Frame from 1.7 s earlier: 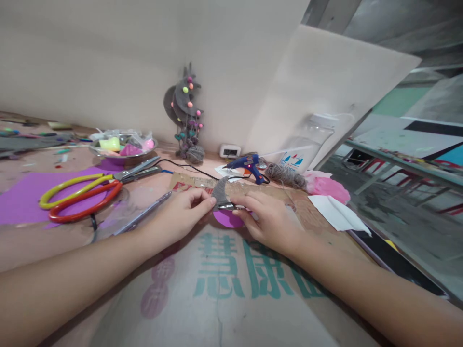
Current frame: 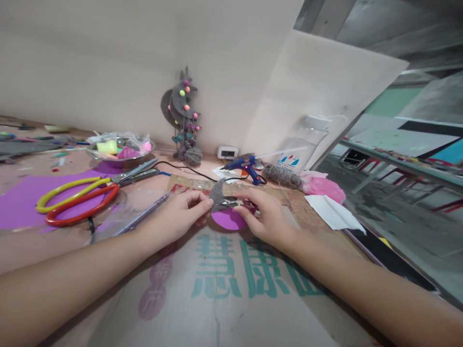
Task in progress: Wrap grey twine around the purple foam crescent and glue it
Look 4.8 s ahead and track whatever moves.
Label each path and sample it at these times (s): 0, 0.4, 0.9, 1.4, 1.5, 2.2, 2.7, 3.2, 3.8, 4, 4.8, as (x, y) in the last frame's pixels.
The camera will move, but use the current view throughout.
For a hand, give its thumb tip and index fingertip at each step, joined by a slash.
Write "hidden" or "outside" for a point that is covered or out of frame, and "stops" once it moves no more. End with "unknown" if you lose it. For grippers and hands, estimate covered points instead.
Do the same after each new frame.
small metal thread snips: (235, 203) (233, 208) (234, 207) (233, 205) (234, 205) (243, 198) (235, 232) (235, 231) (235, 204) stops
left hand: (214, 200)/(207, 217) (214, 201)/(206, 218) (214, 202)/(207, 217) (214, 201)/(207, 218) (214, 201)/(207, 218) (213, 199)/(206, 216) (215, 200)/(210, 213) (218, 207)/(216, 217) (216, 207)/(216, 214) stops
right hand: (238, 207)/(233, 198) (236, 211)/(230, 203) (239, 207)/(231, 201) (238, 208)/(232, 203) (237, 208)/(231, 203) (241, 202)/(237, 191) (233, 216)/(237, 221) (235, 218)/(236, 215) (236, 207)/(232, 200) (234, 207)/(232, 202) (233, 209)/(231, 205)

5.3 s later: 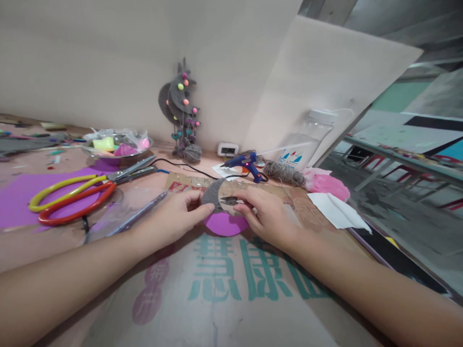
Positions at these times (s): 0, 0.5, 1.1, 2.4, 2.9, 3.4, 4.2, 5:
purple foam crescent wrapped in grey twine: (216, 211) (220, 214) (223, 212) (232, 226) (226, 215) (224, 209) stops
small metal thread snips: (234, 200) (236, 228) (243, 208) (245, 203) (244, 200) (235, 203) stops
left hand: (215, 206)/(212, 216) (218, 207)/(209, 218) (215, 209)/(210, 215) (224, 224)/(219, 225) (219, 213)/(212, 221) (216, 208)/(213, 216) stops
right hand: (236, 205)/(231, 199) (235, 216)/(228, 216) (239, 215)/(232, 205) (231, 213)/(234, 217) (238, 195)/(234, 194) (235, 209)/(227, 195) stops

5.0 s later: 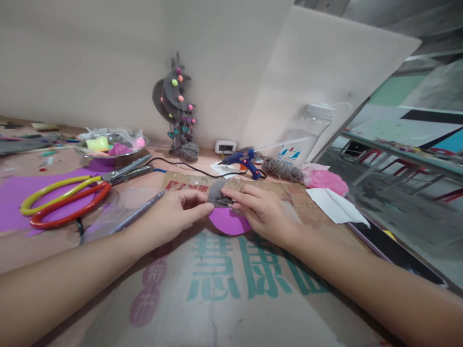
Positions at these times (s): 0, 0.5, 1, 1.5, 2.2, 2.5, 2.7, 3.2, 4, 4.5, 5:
purple foam crescent wrapped in grey twine: (222, 207) (223, 209) (222, 207) (222, 207) (223, 209) (222, 207) (221, 206) (222, 207) (222, 207) (226, 214) (224, 216)
small metal thread snips: (231, 202) (232, 204) (232, 200) (231, 201) (229, 204) (232, 202) (231, 203) (230, 203) (234, 200) (247, 204) (246, 206)
left hand: (216, 206)/(210, 215) (214, 208)/(209, 217) (214, 206)/(210, 214) (213, 207)/(209, 214) (214, 210)/(209, 219) (214, 207)/(209, 215) (214, 206)/(211, 213) (213, 207)/(209, 216) (213, 208)/(207, 217) (218, 216)/(214, 222) (214, 210)/(209, 223)
right hand: (235, 205)/(223, 192) (236, 205)/(225, 194) (237, 203)/(226, 192) (235, 203)/(229, 195) (235, 209)/(229, 199) (234, 205)/(230, 196) (235, 205)/(231, 199) (234, 205)/(230, 197) (236, 204)/(230, 195) (229, 203)/(232, 211) (228, 205)/(229, 211)

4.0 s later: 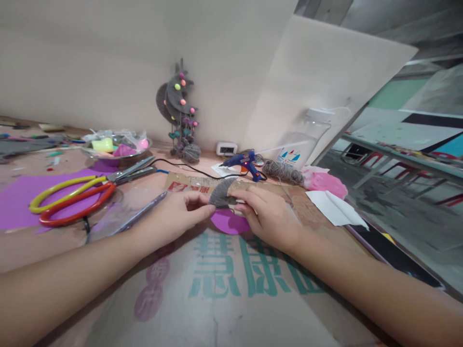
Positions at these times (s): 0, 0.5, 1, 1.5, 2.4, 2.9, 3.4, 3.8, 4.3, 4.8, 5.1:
purple foam crescent wrapped in grey twine: (224, 208) (227, 215) (225, 217) (228, 223) (223, 214) (224, 210) stops
small metal thread snips: (235, 201) (248, 205) (246, 207) (248, 205) (244, 178) (232, 203) stops
left hand: (215, 208)/(209, 217) (220, 216)/(215, 223) (216, 210)/(211, 223) (219, 217)/(217, 224) (215, 207)/(210, 217) (216, 206)/(210, 215) (217, 209)/(211, 219) (217, 208)/(211, 218) (215, 206)/(209, 216) (216, 210)/(211, 220) (217, 210)/(212, 220)
right hand: (237, 205)/(231, 196) (230, 204)/(232, 211) (229, 206)/(230, 212) (230, 202)/(234, 210) (247, 188)/(239, 183) (236, 204)/(229, 197) (234, 206)/(228, 200) (234, 206)/(229, 201) (235, 206)/(230, 197) (233, 207)/(229, 199) (233, 208)/(228, 201)

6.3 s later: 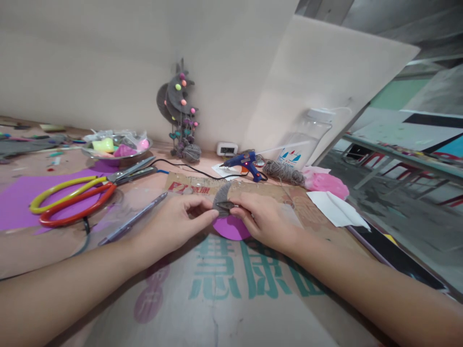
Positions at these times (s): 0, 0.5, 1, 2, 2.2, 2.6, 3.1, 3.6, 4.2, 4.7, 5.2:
small metal thread snips: (231, 206) (234, 203) (233, 204) (233, 203) (233, 203) (235, 201) (241, 229) (242, 223) (241, 223) (240, 223) (234, 201)
left hand: (217, 212)/(214, 223) (215, 206)/(214, 215) (215, 203)/(211, 214) (214, 201)/(210, 213) (215, 202)/(209, 214) (215, 202)/(209, 215) (211, 196)/(210, 212) (213, 205)/(210, 218) (212, 202)/(206, 220) (214, 207)/(210, 218) (217, 208)/(219, 213)
right hand: (234, 210)/(227, 202) (236, 209)/(230, 199) (236, 207)/(231, 200) (234, 207)/(232, 199) (233, 207)/(231, 200) (235, 204)/(233, 200) (231, 213)/(235, 218) (232, 211)/(235, 217) (232, 211)/(236, 217) (233, 211)/(236, 211) (236, 205)/(229, 195)

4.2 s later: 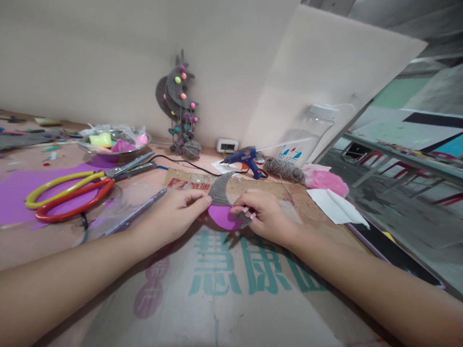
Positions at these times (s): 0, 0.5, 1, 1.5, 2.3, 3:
small metal thread snips: (242, 220) (240, 220) (235, 197) (235, 200) stops
left hand: (213, 199)/(207, 216) (214, 203)/(210, 215) (218, 205)/(220, 210) (216, 204)/(217, 212) (216, 207)/(212, 217) (216, 205)/(217, 213)
right hand: (233, 208)/(236, 214) (234, 207)/(237, 208) (237, 202)/(230, 191) (237, 203)/(231, 195) stops

